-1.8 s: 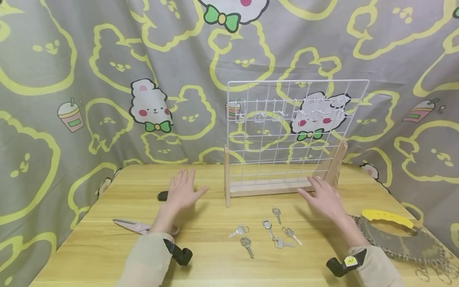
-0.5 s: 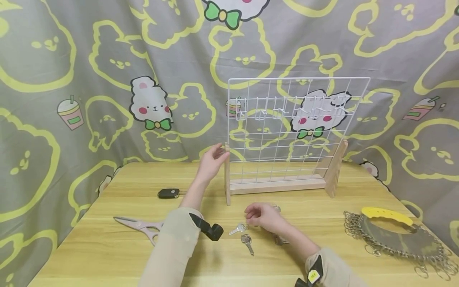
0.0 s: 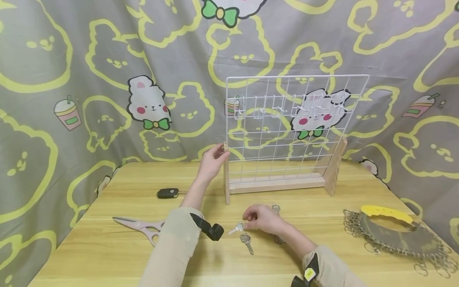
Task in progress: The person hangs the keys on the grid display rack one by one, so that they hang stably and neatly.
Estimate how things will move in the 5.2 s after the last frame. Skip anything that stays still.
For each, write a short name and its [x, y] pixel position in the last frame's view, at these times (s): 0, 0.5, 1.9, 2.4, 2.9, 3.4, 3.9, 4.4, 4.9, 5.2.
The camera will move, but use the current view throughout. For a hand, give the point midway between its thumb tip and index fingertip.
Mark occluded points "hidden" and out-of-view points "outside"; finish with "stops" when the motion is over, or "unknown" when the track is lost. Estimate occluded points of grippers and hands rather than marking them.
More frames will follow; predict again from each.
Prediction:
silver key with ring: [237, 228] [237, 227] [261, 189] [258, 160] [245, 135] [243, 126] [243, 126] [239, 123] stops
right hand: [244, 225] [245, 227] [260, 183] [257, 150] [244, 126] [243, 113] [244, 114] [246, 125] [258, 161] [257, 190]

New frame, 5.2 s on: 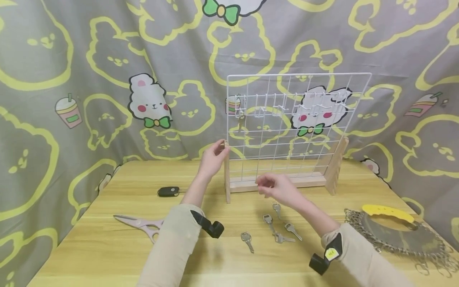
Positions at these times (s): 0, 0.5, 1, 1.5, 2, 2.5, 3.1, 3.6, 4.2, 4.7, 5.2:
silver key with ring: [247, 241] [247, 241] [247, 240] [246, 237] [250, 238] [253, 228] [263, 202] [270, 173] [272, 142] [269, 124] [268, 122]
right hand: [258, 189] [249, 225] [248, 236] [247, 233] [248, 228] [254, 219] [265, 195] [274, 164] [273, 132] [270, 113] [269, 110]

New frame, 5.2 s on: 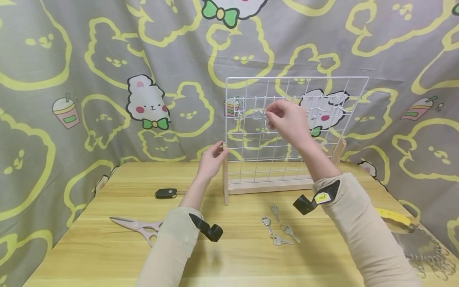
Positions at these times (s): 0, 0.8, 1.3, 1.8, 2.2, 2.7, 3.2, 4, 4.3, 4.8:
silver key with ring: [274, 211] [274, 211] [274, 211] [274, 211] [274, 211] [276, 211] [276, 212] [278, 203] [280, 194] [285, 173]
right hand: [267, 112] [270, 120] [272, 158] [279, 191] [278, 202] [273, 205] [274, 208] [279, 198] [282, 189] [288, 166]

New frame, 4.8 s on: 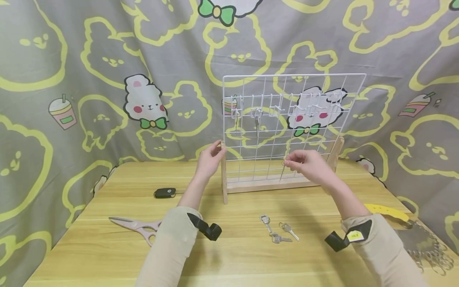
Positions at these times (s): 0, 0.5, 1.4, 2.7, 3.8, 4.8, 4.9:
silver key with ring: [283, 171] [288, 146] [287, 123] [277, 121] stops
right hand: [286, 164] [290, 134] [288, 112] [290, 132] [281, 202] [267, 224] [267, 224]

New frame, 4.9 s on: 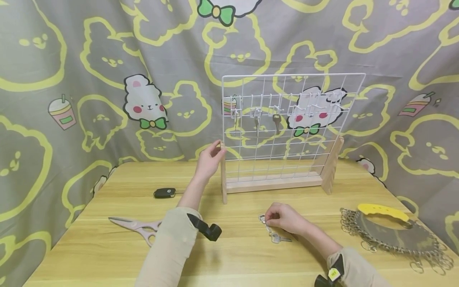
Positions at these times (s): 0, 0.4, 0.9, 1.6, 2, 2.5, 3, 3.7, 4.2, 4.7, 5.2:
silver key with ring: [265, 222] [265, 220] [264, 215] [262, 214] [262, 212] [269, 212] [283, 200] [300, 171] [305, 144] [307, 129] [307, 122]
right hand: [267, 224] [267, 222] [267, 216] [261, 217] [264, 215] [272, 202] [285, 193] [304, 160] [310, 134] [313, 114] [310, 110]

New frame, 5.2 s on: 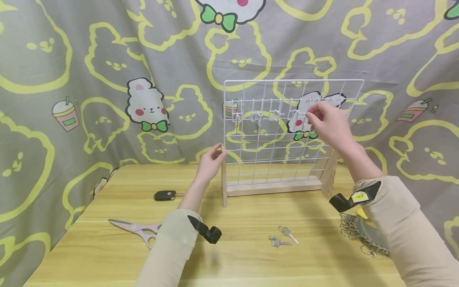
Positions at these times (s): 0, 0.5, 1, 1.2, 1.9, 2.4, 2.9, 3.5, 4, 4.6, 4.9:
silver key with ring: [307, 126] [296, 125] stops
silver key with ring: [288, 234] [288, 234] [288, 234] [288, 234] [288, 234] [288, 234] [284, 229] [284, 228] [291, 227] [305, 198] [313, 177]
right hand: [310, 114] [307, 118] [306, 134] [303, 143] [287, 194] [282, 221] [281, 231] [281, 230] [289, 222] [309, 193] [319, 170]

